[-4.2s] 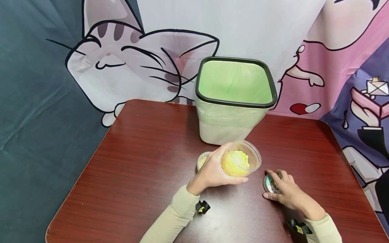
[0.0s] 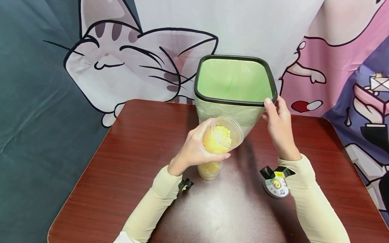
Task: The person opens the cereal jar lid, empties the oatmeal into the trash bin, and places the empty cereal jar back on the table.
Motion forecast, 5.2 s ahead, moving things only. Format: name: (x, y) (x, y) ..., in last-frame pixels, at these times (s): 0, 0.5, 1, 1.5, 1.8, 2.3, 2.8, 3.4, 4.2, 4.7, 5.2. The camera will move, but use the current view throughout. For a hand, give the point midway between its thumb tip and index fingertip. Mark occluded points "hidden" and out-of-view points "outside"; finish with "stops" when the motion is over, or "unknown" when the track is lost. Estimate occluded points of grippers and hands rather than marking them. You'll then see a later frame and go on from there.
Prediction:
large clear plastic jar: (223, 136) (216, 128) (211, 119) (207, 101) (207, 93) (206, 81) (208, 71) (212, 68) (219, 68) (221, 70) (222, 66)
left hand: (223, 138) (215, 129) (210, 120) (205, 102) (206, 94) (206, 83) (208, 70) (212, 67) (213, 62) (216, 63) (216, 59)

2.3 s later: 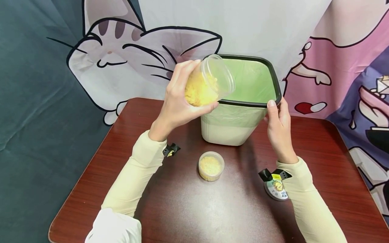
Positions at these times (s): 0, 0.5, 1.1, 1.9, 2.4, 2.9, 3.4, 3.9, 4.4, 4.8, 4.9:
large clear plastic jar: (209, 81) (211, 70) (216, 68) (222, 68) (225, 70) (226, 66) stops
left hand: (209, 83) (211, 70) (216, 67) (217, 61) (220, 62) (220, 59) (219, 65) (221, 63) (222, 60) (226, 60) (230, 62)

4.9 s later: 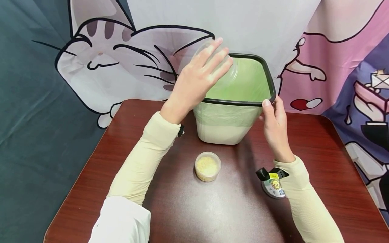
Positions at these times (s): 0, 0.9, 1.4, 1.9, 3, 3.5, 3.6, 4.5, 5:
left hand: (222, 61) (221, 64) (218, 62) (216, 62) (207, 59) (202, 58) (201, 59) (203, 65) (204, 70)

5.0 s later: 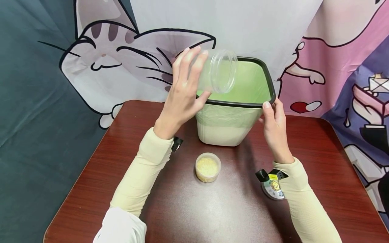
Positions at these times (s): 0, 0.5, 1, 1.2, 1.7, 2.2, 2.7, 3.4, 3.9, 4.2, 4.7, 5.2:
large clear plastic jar: (215, 71) (213, 73) (212, 76) (212, 78) (212, 81) (215, 87) (219, 96) (222, 106) (228, 117) (234, 131) (238, 144) (241, 155)
left hand: (206, 72) (207, 74) (205, 78) (206, 81) (207, 85) (210, 91) (214, 99) (220, 110) (225, 121) (231, 132) (235, 147) (238, 158)

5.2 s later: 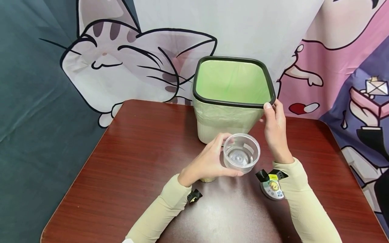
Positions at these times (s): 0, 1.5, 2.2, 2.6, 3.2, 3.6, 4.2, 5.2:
large clear plastic jar: (241, 154) (243, 173) (249, 179) (250, 181) (252, 181) (251, 182) (258, 182) (258, 182)
left hand: (238, 157) (239, 176) (241, 180) (242, 184) (243, 183) (243, 183) (239, 190) (206, 191)
right hand: (268, 101) (267, 101) (267, 101) (268, 100) (268, 101) (268, 100) (267, 109) (238, 143)

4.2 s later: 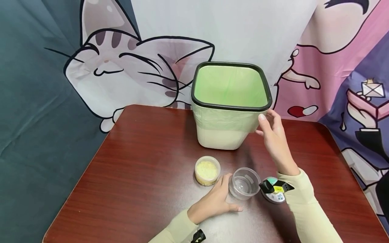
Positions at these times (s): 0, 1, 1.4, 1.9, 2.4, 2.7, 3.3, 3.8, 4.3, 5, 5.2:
small lidded jar of yellow cereal: (207, 171) (207, 171) (207, 171) (208, 170) (208, 170) (209, 170) (211, 169) (212, 172) (212, 175) (211, 179) (211, 175)
left hand: (238, 192) (205, 193) (201, 178) (205, 173) (207, 171) (210, 172) (212, 174) (213, 175) (215, 180) stops
right hand: (264, 112) (235, 145) (218, 162) (211, 169) (207, 169) (206, 168) (206, 166) (207, 168) (206, 176) (204, 181) (205, 174)

